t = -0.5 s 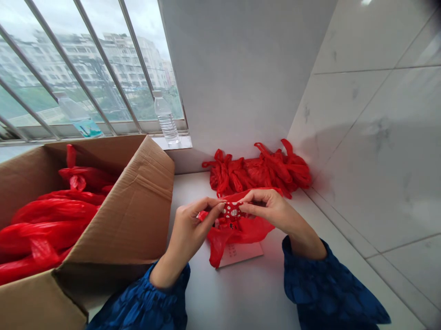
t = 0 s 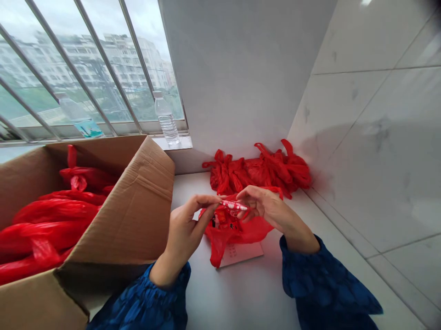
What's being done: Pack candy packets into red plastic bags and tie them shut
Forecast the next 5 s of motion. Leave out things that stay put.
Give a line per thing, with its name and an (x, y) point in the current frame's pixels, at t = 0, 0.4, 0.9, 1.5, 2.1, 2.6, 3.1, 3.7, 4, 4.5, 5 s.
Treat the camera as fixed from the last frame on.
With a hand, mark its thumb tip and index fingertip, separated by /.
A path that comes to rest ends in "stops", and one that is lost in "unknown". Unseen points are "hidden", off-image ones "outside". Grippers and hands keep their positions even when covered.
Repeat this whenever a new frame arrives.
red plastic bag of candy: (240, 227) (241, 229) (241, 229) (241, 229) (241, 229) (241, 229) (241, 229) (240, 221) (241, 220) (242, 220) (238, 215)
red candy packet with white dots: (234, 205) (229, 206) (231, 205) (236, 201) (229, 208) (233, 206) (234, 206) (247, 217) (247, 217) (247, 217) hidden
left hand: (215, 205)/(218, 203) (215, 198)/(220, 198) (222, 203)/(217, 219) (235, 218)/(227, 233) (221, 203)/(217, 210) (222, 204)/(220, 215) (222, 204)/(219, 217) (218, 203)/(218, 210) (221, 240)/(223, 232) (212, 242)/(205, 246) (191, 208)/(187, 204)
right hand: (245, 190)/(237, 200) (235, 202)/(231, 189) (242, 195)/(247, 203) (238, 200)/(235, 193) (240, 204)/(232, 198) (245, 203)/(237, 201) (247, 201)/(237, 200) (263, 203)/(255, 204) (275, 199)/(273, 197) (286, 201)/(287, 204) (280, 186)/(286, 198)

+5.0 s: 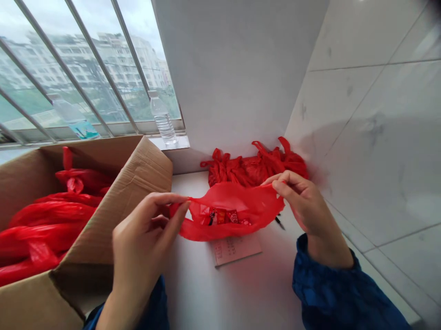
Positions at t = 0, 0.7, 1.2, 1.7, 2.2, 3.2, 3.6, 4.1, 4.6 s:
red plastic bag of candy: (233, 213) (217, 243) (218, 242) (239, 231) (232, 232) (230, 221) (233, 229) stops
left hand: (187, 208)/(183, 203) (172, 216)/(168, 210) (234, 240)/(245, 220) (238, 213)/(242, 221) (227, 201)/(234, 200) (206, 193)/(202, 188) (202, 192)/(197, 185) (227, 219)/(229, 205) (229, 219)/(230, 209)
right hand: (275, 184)/(282, 196) (277, 202)/(277, 176) (219, 226)/(212, 218) (236, 187)/(230, 198) (239, 210)/(231, 208) (271, 234)/(281, 236) (272, 209)/(269, 208) (235, 213)/(229, 202) (234, 216)/(227, 207)

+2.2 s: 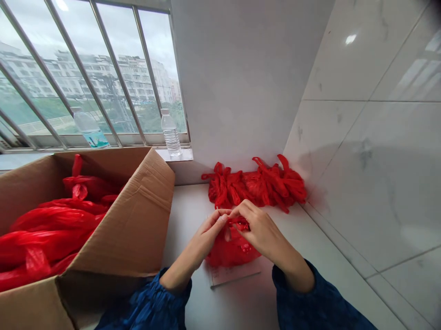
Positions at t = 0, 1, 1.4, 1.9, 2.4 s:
red plastic bag of candy: (232, 247) (231, 236) (233, 245) stops
left hand: (229, 215)/(235, 214) (208, 206)/(204, 201) (204, 205)/(199, 197) (227, 234)/(229, 220) (229, 234)/(229, 223)
right hand: (240, 225)/(232, 222) (271, 251)/(281, 254) (272, 225)/(270, 224) (235, 228)/(229, 216) (234, 231)/(227, 222)

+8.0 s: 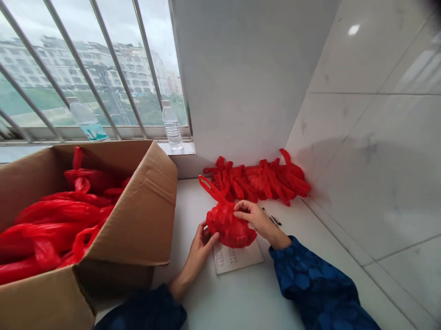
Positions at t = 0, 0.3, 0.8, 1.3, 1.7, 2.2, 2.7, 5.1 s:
red plastic bag of candy: (231, 225) (231, 224) (227, 219) (235, 225) (230, 220) (229, 220) (236, 233) (244, 231)
left hand: (217, 232)/(214, 218) (216, 228)/(209, 216) (210, 227)/(206, 215) (233, 229)/(235, 223) (220, 215)/(220, 219) (212, 208)/(212, 211) (226, 226)/(233, 222) (241, 232)/(235, 233)
right hand: (233, 214)/(235, 212) (235, 212)/(238, 208) (239, 215)/(236, 208) (246, 228)/(245, 227) (255, 218)/(248, 216) (254, 211)/(255, 215) (239, 226)/(245, 225) (247, 245)/(235, 219)

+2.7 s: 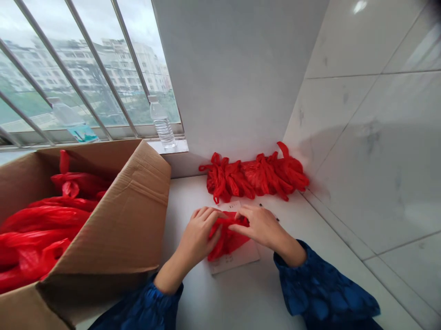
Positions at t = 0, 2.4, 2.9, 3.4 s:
left hand: (220, 226)/(227, 221) (234, 233)/(228, 233) (221, 241)/(218, 227) (217, 223)/(215, 221)
right hand: (233, 225)/(239, 224) (242, 245)/(229, 218) unknown

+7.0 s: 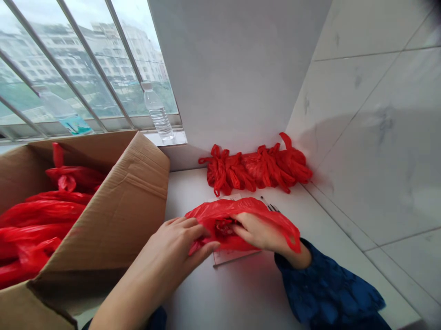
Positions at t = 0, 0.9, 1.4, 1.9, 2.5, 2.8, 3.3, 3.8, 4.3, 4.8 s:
red plastic bag of candy: (236, 225) (247, 216) (248, 218) (247, 222) (245, 220) (245, 220) (236, 213) (239, 229) (229, 228) (242, 225)
red candy packet with white lettering: (226, 226) (227, 216) (230, 217) (233, 205) (241, 208) (241, 212) hidden hidden hidden hidden
left hand: (218, 245)/(210, 245) (220, 205)/(215, 211) (223, 202)/(220, 206) (223, 202)/(210, 216) (222, 213)/(220, 214) (220, 217)/(220, 217) (197, 226)/(193, 199) (204, 245)/(223, 222) (227, 211)/(236, 209) (243, 212)/(240, 187)
right hand: (227, 225)/(217, 226) (221, 228)/(224, 215) (229, 208)/(227, 210) (241, 191)/(242, 205) (248, 198)/(259, 212) (250, 201)/(255, 217) (286, 197)/(281, 178) (283, 215)/(290, 216) (224, 226)/(227, 186) (247, 184)/(234, 189)

